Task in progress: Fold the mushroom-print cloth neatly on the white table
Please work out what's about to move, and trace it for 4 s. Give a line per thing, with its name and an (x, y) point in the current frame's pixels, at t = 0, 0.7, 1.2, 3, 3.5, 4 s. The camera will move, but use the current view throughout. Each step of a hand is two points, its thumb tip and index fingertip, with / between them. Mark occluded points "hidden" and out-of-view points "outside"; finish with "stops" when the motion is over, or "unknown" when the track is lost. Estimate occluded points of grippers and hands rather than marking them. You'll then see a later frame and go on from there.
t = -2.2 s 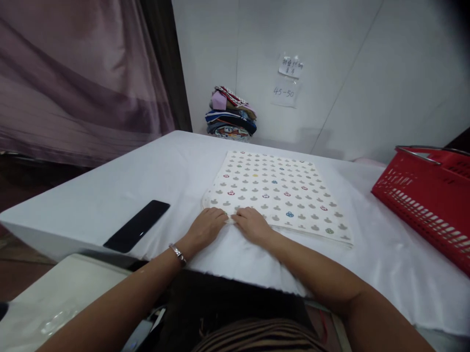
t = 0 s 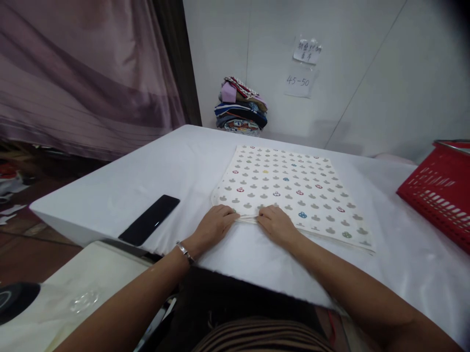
left hand: (234, 221)/(240, 219) (233, 221)/(240, 220) (233, 220)/(238, 219) (235, 221)/(243, 223) (242, 229)/(249, 230) (230, 226)/(238, 225)
right hand: (260, 219)/(258, 223) (261, 221)/(254, 222) (259, 223)/(253, 222) (368, 233)/(371, 229) (377, 236)/(378, 230) unknown

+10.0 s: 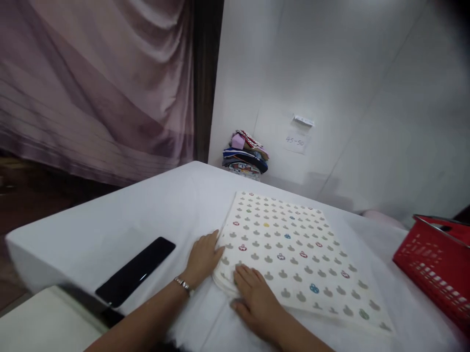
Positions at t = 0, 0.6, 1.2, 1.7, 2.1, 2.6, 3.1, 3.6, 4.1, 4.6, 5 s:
left hand: (221, 248)/(220, 233) (221, 245)/(217, 235) (222, 237)/(219, 227) (224, 238)/(222, 231) (223, 259)/(221, 245) (218, 274)/(218, 264) (221, 285)/(225, 282) (223, 288)/(225, 289) (222, 288)/(230, 279) (223, 289)/(229, 289) (221, 289)/(228, 288)
right hand: (236, 307)/(231, 275) (223, 288)/(219, 273) (219, 278)/(217, 266) (246, 311)/(235, 295) (262, 302)/(255, 303) (249, 295)/(246, 306) (236, 289)/(233, 297) (236, 287)/(234, 293) (237, 286)/(235, 293) (238, 283)/(235, 289) (232, 294)/(232, 294)

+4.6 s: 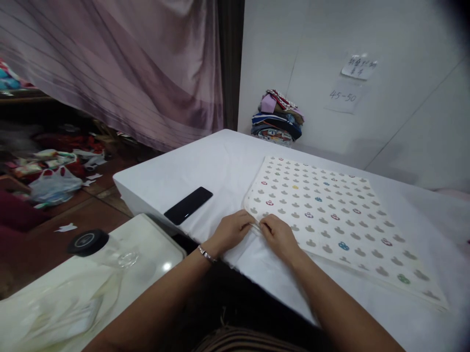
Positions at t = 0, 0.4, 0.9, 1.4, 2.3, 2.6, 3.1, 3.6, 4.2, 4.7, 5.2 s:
left hand: (249, 227)/(255, 228) (248, 226)/(254, 227) (247, 229)/(252, 227) (250, 223)/(252, 227) (247, 223)/(247, 228) (248, 223)/(246, 224) (252, 214)/(248, 219) (249, 218)/(246, 218) (247, 217)/(242, 211) (247, 217)/(242, 215) (248, 217)/(242, 216)
right hand: (262, 224)/(259, 229) (257, 231)/(257, 233) (260, 225)/(258, 229) (259, 229)/(257, 230) (257, 229)/(256, 231) (258, 226)/(257, 230) (256, 230)/(256, 233) (255, 230)/(252, 229) (298, 245)/(290, 244) (298, 241)/(290, 243) (293, 238)/(287, 241)

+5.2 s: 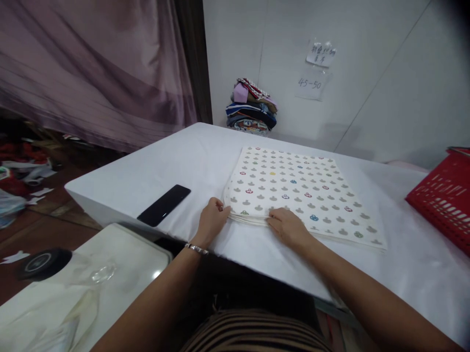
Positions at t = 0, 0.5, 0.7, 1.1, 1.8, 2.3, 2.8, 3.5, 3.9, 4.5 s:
right hand: (272, 220)/(267, 223) (271, 223)/(265, 225) (265, 222)/(261, 224) (248, 218)/(247, 223) (278, 225)/(269, 222) (310, 229)/(300, 225) (309, 225)/(303, 228) (304, 225)/(296, 227) (304, 228)/(296, 229) (287, 224)/(280, 223)

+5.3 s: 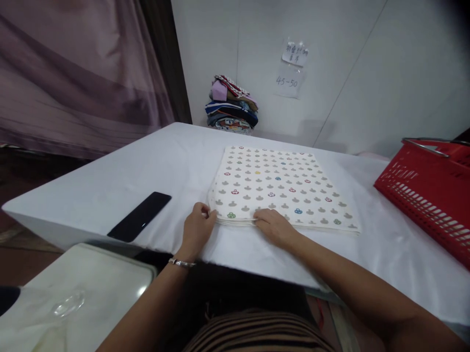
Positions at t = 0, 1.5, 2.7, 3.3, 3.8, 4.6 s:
left hand: (215, 211)/(210, 211) (243, 221)/(243, 225) (235, 225)/(244, 224) (231, 222)/(244, 221) (247, 234)/(255, 232) (228, 213)/(231, 214)
right hand: (260, 222)/(253, 221) (254, 223)/(248, 221) (336, 229)/(326, 222) (346, 218)/(354, 225) unknown

